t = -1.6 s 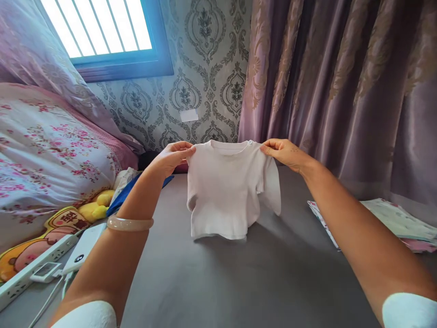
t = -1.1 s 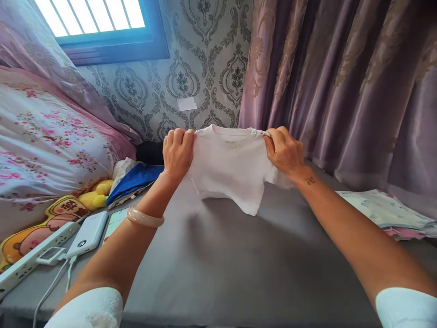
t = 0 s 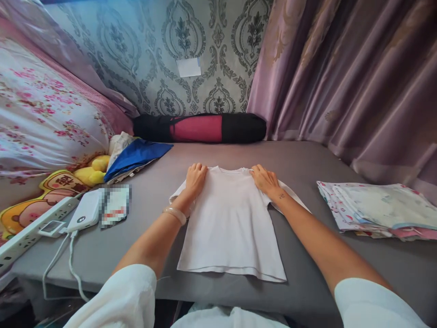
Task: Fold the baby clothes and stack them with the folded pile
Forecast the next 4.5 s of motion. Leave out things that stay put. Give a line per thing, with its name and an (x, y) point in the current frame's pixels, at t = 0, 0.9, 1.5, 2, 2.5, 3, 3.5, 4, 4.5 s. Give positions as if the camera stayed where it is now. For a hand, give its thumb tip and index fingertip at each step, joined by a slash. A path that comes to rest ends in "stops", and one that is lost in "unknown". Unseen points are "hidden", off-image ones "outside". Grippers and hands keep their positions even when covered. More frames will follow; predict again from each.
white long-sleeved baby shirt: (231, 219) (228, 209) (227, 206) (227, 199) (228, 197) stops
left hand: (205, 170)/(206, 171) (213, 165)/(211, 166) (212, 162)/(210, 164) (192, 172)/(186, 177) (173, 181)/(175, 179) (167, 184)/(172, 176) (171, 189)/(170, 186) (199, 216)/(188, 222) (196, 206)/(188, 203)
right hand: (251, 172)/(252, 173) (240, 166)/(241, 167) (239, 164)/(240, 164) unknown

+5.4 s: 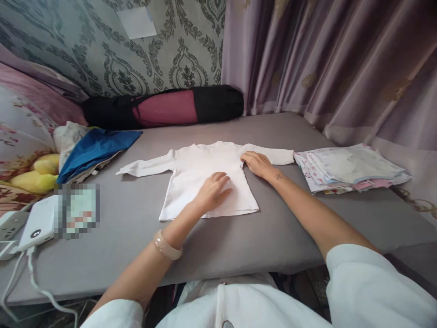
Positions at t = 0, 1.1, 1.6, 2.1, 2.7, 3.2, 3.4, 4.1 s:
left hand: (230, 189)/(230, 181) (237, 193)/(222, 179) (220, 185)/(202, 173) (205, 181)/(200, 176) unknown
right hand: (247, 161)/(241, 162) (218, 150)/(219, 145) (221, 142)/(221, 143) (199, 142)/(197, 142) (195, 143)/(194, 143) (199, 168)/(203, 158) (214, 179)/(212, 168) (281, 152)/(278, 152)

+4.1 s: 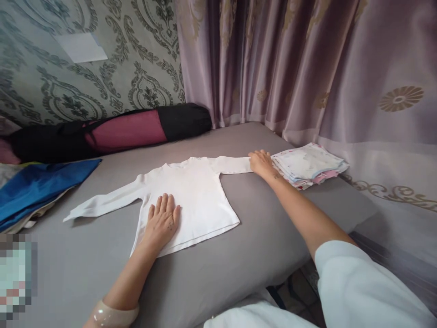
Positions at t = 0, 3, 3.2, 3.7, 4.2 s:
left hand: (177, 209)/(170, 197) (164, 179)/(167, 176) (166, 180)/(169, 175) (168, 182)/(163, 168) (165, 180)/(170, 174)
right hand: (251, 159)/(249, 159) (190, 163)/(189, 160) (185, 165)/(184, 160) (176, 174)/(172, 173) (179, 177)/(184, 167)

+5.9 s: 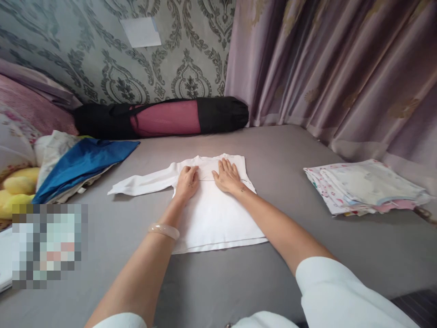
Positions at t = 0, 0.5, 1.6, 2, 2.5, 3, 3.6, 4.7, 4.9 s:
left hand: (196, 173)/(200, 167) (200, 173)/(202, 170) (208, 177)/(200, 167) (205, 182)/(194, 171) (216, 210)/(207, 193) (191, 217)/(186, 199) (187, 202)/(187, 196) (127, 182)/(119, 180) (121, 175)/(114, 173)
right hand: (214, 171)/(220, 161) (232, 164)/(235, 160) (222, 169)/(231, 161) (227, 176)/(232, 166) (225, 204)/(227, 188) (240, 208)/(243, 190) (243, 198)/(242, 189) (182, 170)/(180, 166) (180, 171)/(181, 164)

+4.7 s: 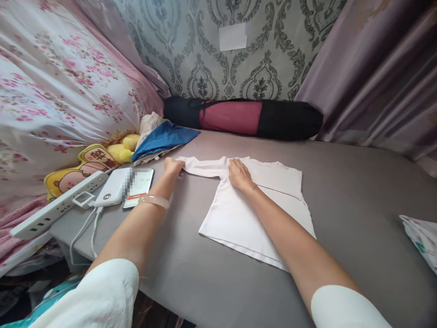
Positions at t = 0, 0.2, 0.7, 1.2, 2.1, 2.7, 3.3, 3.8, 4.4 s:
left hand: (186, 162)/(181, 160) (184, 155)/(180, 152) (192, 131)/(187, 128) (222, 135)/(219, 134) (239, 173)/(239, 171) (243, 174)/(233, 167) (256, 172)/(252, 165) (245, 168)/(241, 161) (246, 169)/(242, 160)
right hand: (231, 167)/(229, 163) (229, 167)/(230, 161) (223, 167)/(229, 160) (232, 165)/(232, 157) (270, 172)/(268, 162) (279, 176)/(278, 165) (259, 177)/(256, 170) (259, 178)/(266, 169) (260, 177)/(266, 169)

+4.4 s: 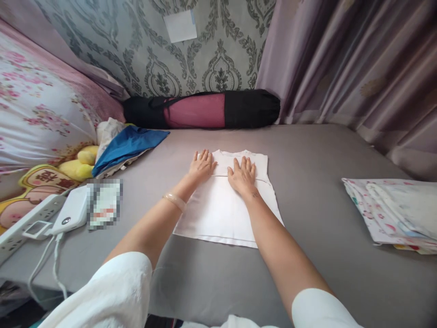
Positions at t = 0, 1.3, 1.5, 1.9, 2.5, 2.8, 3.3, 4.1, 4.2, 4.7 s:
white long-sleeved baby shirt: (229, 193) (231, 193) (231, 192) (231, 190) (232, 191) (232, 191) (230, 195) (229, 198) (229, 191) (230, 183)
left hand: (216, 162)/(212, 153) (219, 164)/(211, 157) (218, 164)/(208, 159) (206, 167)/(199, 163) (197, 181)/(195, 181) (196, 180)/(193, 181) (195, 205)/(186, 206) (182, 211)/(182, 205) (181, 201)/(181, 198) (184, 167)/(191, 170)
right hand: (231, 167)/(236, 158) (239, 164)/(247, 157) (243, 164)/(252, 158) (247, 169)/(252, 159) (271, 184)/(267, 176) (271, 184)/(270, 180) (275, 212)/(275, 205) (291, 228)/(285, 221) (294, 219)/(289, 212) (282, 186)/(280, 175)

